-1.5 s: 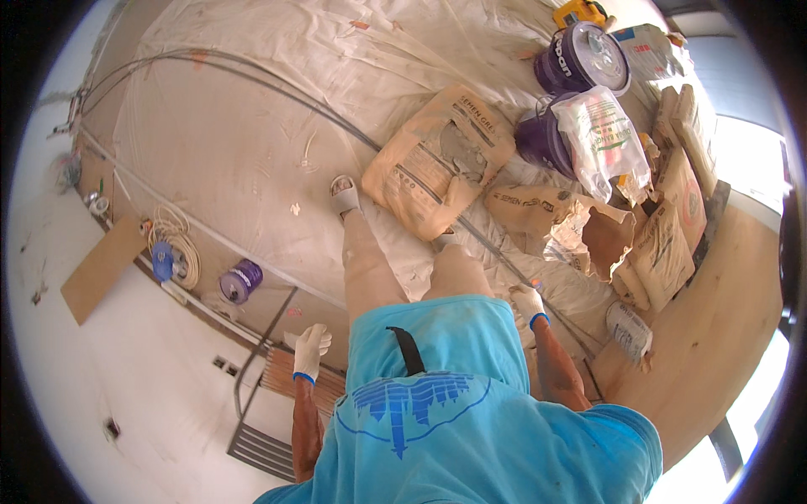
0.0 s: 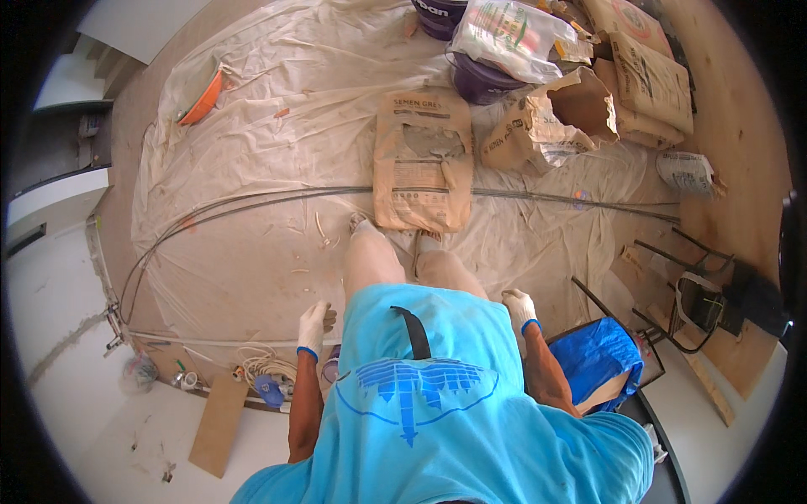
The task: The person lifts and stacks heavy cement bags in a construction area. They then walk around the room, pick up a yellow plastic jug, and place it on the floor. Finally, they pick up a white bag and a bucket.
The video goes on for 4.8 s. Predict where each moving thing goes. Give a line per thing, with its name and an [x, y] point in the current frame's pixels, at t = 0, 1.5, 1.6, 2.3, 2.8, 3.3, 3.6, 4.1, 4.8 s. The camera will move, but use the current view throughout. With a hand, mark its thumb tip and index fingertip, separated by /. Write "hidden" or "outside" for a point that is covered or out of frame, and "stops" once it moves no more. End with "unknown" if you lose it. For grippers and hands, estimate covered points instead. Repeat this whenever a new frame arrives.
left hand: [323, 302]/[331, 306] [204, 208]/[214, 217] [205, 199]/[214, 208] [257, 88]/[260, 102] outside outside outside outside outside
right hand: [505, 296]/[503, 294] [423, 216]/[424, 214] [421, 215]/[423, 214] [440, 80]/[442, 81] [424, 66]/[427, 75] [352, 53]/[353, 63] [323, 61]/[324, 69] [282, 70]/[283, 77] [315, 78]/[319, 83]

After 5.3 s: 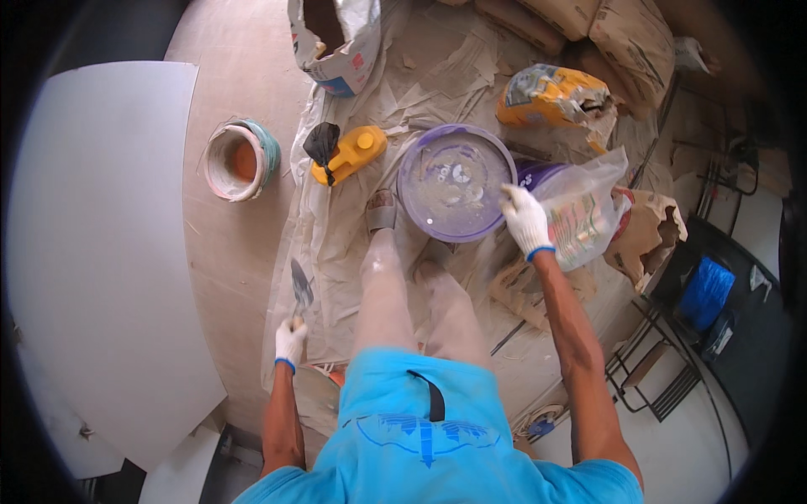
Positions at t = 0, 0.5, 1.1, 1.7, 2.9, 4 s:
trowel with wooden handle: [300, 296] [329, 366] [318, 360] [318, 349] [286, 305] [302, 337]
purple lidded bucket: [456, 183] [456, 183] [465, 184] [460, 184] [460, 182] [464, 199]
left hand: [304, 326]/[302, 323] [329, 392]/[328, 390] [318, 387]/[318, 386] [317, 378]/[316, 376] [285, 334]/[285, 331] [303, 366]/[302, 364]
right hand: [504, 204]/[504, 190] [405, 169]/[410, 165] [399, 210]/[403, 201] [401, 221]/[404, 216] [457, 239]/[465, 233] [462, 239]/[470, 234]

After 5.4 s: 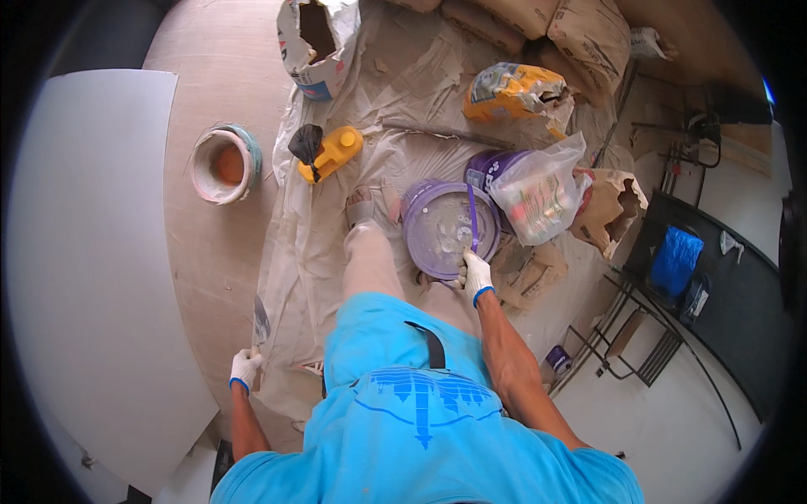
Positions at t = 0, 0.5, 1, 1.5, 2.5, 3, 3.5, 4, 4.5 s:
trowel with wooden handle: [260, 330] [291, 333] [334, 342] [274, 290] [293, 296] [382, 261] [456, 258] [449, 257] [455, 266]
purple lidded bucket: [449, 228] [450, 230] [452, 231] [454, 236] [456, 261] [447, 263] stops
left hand: [260, 356]/[258, 356] [296, 363]/[292, 361] [327, 368]/[323, 366] [269, 319]/[265, 320] [283, 320]/[279, 322] [390, 277]/[382, 271] [442, 286]/[432, 277] [434, 286]/[427, 275] [430, 265]/[423, 255]
right hand: [467, 247]/[463, 261] [479, 241]/[471, 245] [471, 244]/[465, 259] [466, 251]/[465, 262] [459, 293]/[456, 300] [413, 316]/[413, 316] [440, 306]/[435, 307] [472, 311]/[466, 311] [469, 304]/[464, 304]

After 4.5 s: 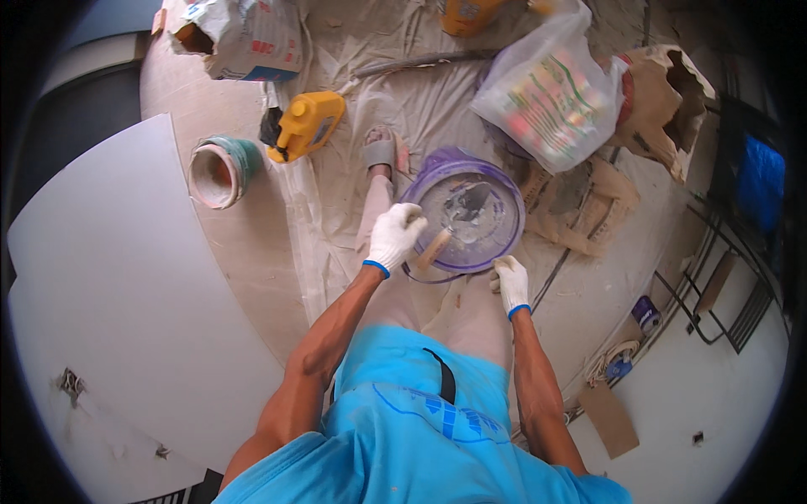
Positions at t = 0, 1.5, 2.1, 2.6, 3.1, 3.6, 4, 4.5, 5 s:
yellow plastic jug: [305, 125] [311, 123] [310, 124] [404, 224] [540, 344] [525, 299] [516, 270] [509, 251] [516, 265]
left hand: [421, 221]/[415, 211] [297, 147]/[287, 143] [284, 147]/[279, 141] [353, 253]/[338, 239] [516, 346]/[529, 340] [513, 301]/[519, 287] [501, 272]/[503, 260] [488, 252]/[488, 241] [493, 267]/[501, 261]
right hand: [497, 262]/[493, 263] [467, 373]/[466, 372] [447, 369]/[445, 369] [446, 299]/[446, 292] [414, 299]/[416, 294] [421, 307]/[424, 302] [428, 315]/[426, 312] [431, 320]/[431, 317] [426, 316]/[425, 313]

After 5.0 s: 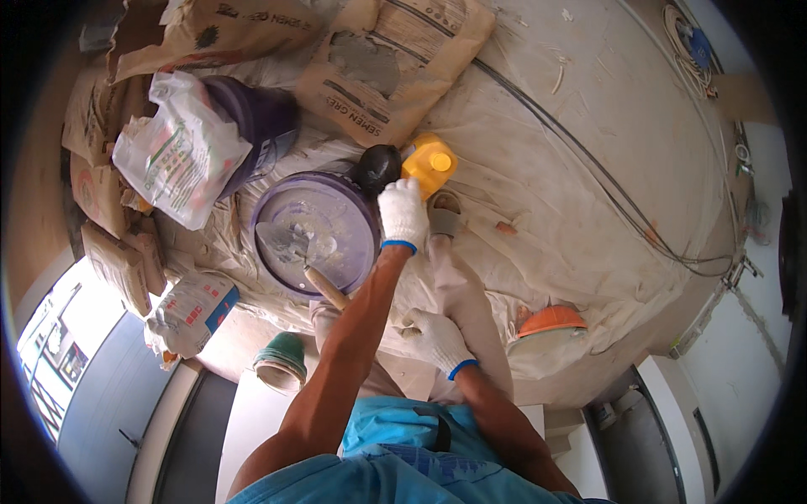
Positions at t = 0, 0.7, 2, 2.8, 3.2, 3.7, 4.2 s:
left hand: [420, 203]/[414, 190] [261, 304]/[263, 296] [386, 431]/[392, 427] [325, 431]/[329, 426] [274, 415]/[278, 408] [236, 363]/[239, 356] [234, 271]/[234, 267]
right hand: [403, 329]/[408, 324] [400, 300]/[396, 297] [461, 282]/[465, 279] [328, 333]/[337, 322] [268, 321]/[270, 314] [224, 328]/[226, 330] [236, 324]/[243, 328]

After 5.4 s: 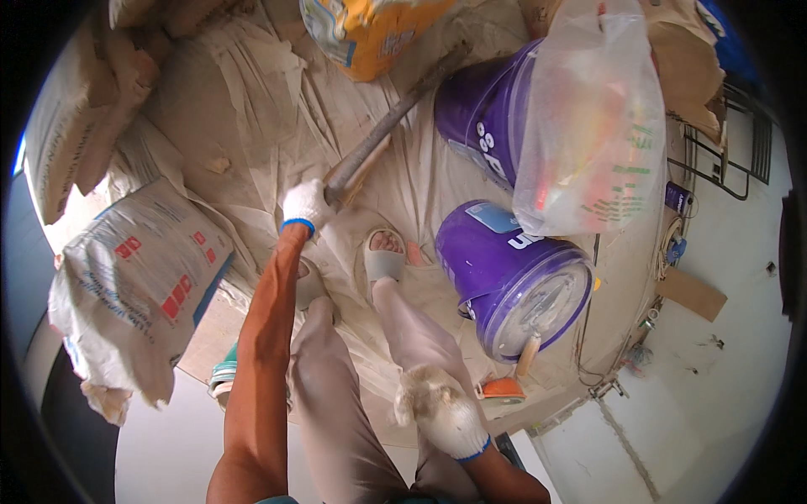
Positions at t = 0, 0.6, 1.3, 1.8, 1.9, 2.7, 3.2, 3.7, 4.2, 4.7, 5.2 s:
long dark stick: [385, 126] [378, 196] [225, 413] [255, 432] [276, 440] [430, 431] [548, 381] [597, 373] [619, 352] [650, 343] [646, 347]
left hand: [328, 203]/[319, 194] [300, 317]/[284, 314] [183, 437]/[172, 427] [237, 431]/[218, 419] [260, 438]/[240, 426] [391, 475]/[378, 476] [529, 441]/[527, 444] [592, 403]/[593, 404] [622, 369]/[624, 369] [650, 359]/[653, 360] [649, 360]/[648, 360]
right hand: [442, 389]/[406, 377] [487, 363]/[472, 354] [392, 473]/[387, 470] [405, 462]/[401, 454] [400, 460]/[397, 451] [467, 452]/[462, 447] [471, 450]/[467, 449] [515, 418]/[509, 415] [562, 424]/[556, 423] [567, 404]/[560, 403] [599, 400]/[597, 398]

